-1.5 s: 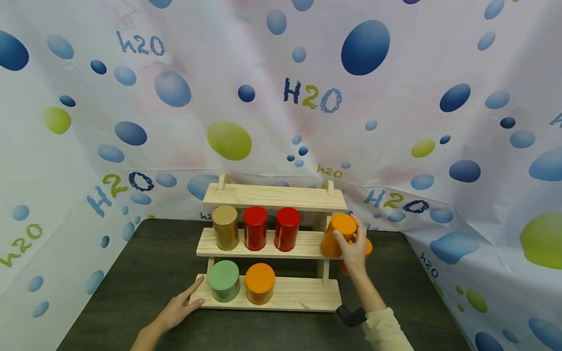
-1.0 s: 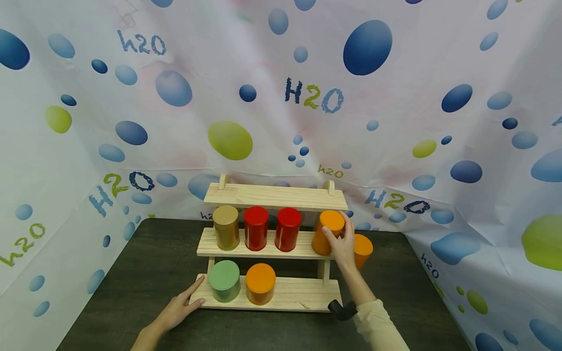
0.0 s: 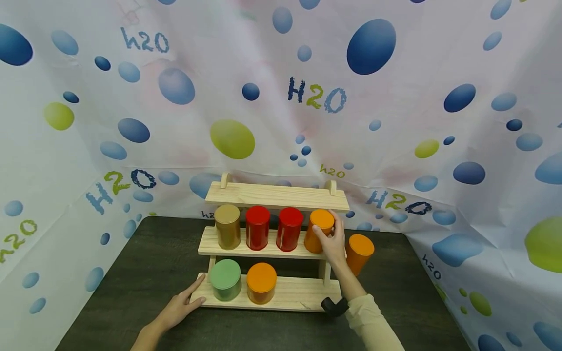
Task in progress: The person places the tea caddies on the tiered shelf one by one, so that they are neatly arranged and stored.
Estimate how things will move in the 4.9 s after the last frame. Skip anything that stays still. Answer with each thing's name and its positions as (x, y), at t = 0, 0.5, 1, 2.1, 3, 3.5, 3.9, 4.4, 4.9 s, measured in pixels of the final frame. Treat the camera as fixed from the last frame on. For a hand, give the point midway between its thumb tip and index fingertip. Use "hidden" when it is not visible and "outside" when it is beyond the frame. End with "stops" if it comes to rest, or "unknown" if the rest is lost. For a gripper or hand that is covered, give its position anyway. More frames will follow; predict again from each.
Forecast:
right hand: (320, 219) (321, 219) (322, 219) (354, 236) (372, 248) (368, 248) (365, 247) stops

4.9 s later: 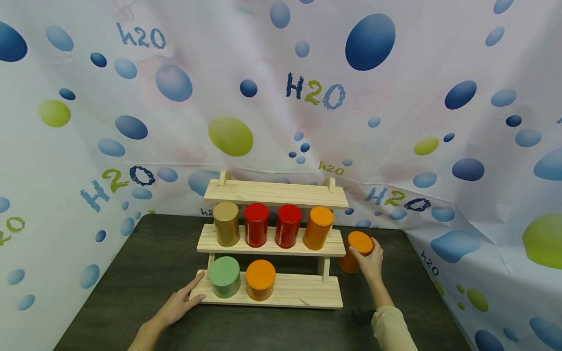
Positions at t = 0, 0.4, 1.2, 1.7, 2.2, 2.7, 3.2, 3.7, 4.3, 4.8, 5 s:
large orange tea caddy: (356, 252) (358, 252) (362, 234) (365, 217) (362, 205) (348, 191) (322, 177) (291, 174) (267, 169) (247, 171) (244, 171)
right hand: (362, 244) (364, 243) (370, 225) (375, 208) (370, 194) (355, 181) (329, 167) (296, 163) (270, 154) (249, 155) (245, 156)

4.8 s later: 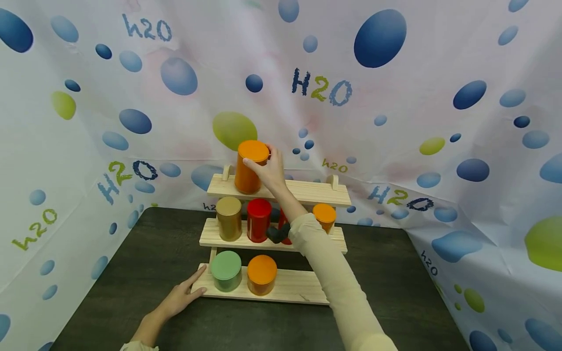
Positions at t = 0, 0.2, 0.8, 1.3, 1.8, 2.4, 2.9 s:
right hand: (253, 151) (249, 152) (246, 152) (245, 151) (247, 151) (279, 155) (321, 185)

